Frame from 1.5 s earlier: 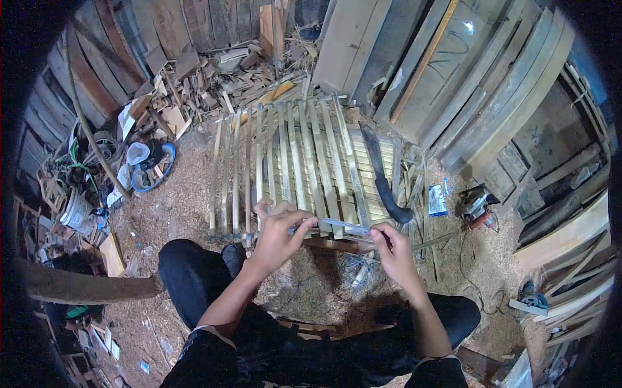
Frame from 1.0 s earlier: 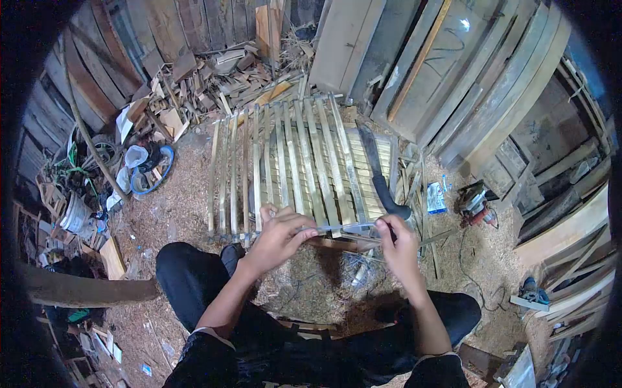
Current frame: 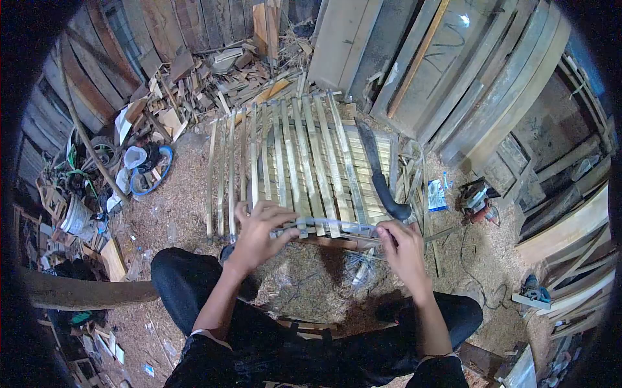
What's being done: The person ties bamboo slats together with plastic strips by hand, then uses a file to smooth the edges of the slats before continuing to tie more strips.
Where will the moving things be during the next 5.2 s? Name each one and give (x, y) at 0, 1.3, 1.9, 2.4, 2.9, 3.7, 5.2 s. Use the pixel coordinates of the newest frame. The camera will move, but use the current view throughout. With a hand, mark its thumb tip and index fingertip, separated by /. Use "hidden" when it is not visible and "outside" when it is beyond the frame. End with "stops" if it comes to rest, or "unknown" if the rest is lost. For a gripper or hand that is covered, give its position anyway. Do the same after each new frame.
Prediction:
thin gray plastic strip: (335, 224) (344, 228) (343, 237) (338, 232) (341, 246) (343, 231) (333, 225)
left hand: (293, 229)/(290, 223) (320, 236)/(320, 228) (330, 246)/(336, 235) (327, 237)/(329, 234) (334, 252)/(336, 246) (332, 239)/(335, 230) (331, 234)/(332, 227)
right hand: (380, 230)/(379, 228) (368, 227)/(369, 224) (351, 240)/(348, 233) (348, 250)/(348, 222) (348, 251)/(345, 243) (353, 228)/(347, 231) (339, 235)/(338, 224)

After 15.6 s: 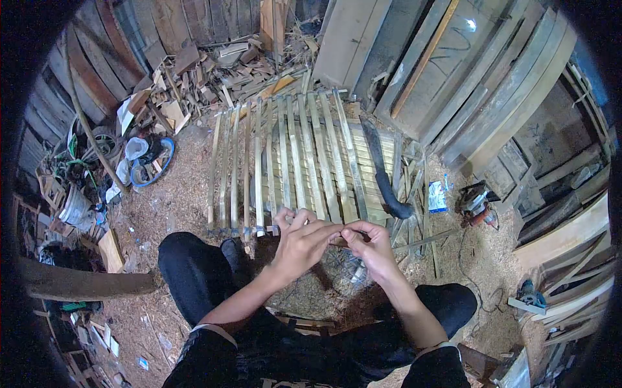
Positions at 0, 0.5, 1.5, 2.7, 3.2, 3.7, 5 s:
left hand: (334, 239)/(340, 228) (327, 234)/(332, 227) (326, 225)/(325, 222) (332, 228)/(331, 220) (327, 222)/(327, 221) (345, 240)/(347, 227) (338, 229)/(338, 222)
right hand: (342, 231)/(340, 232) (340, 235)/(338, 231) (344, 232)/(345, 232) (343, 226)/(345, 224) (340, 241)/(343, 238) (352, 220)/(352, 216) (349, 223)/(346, 217)

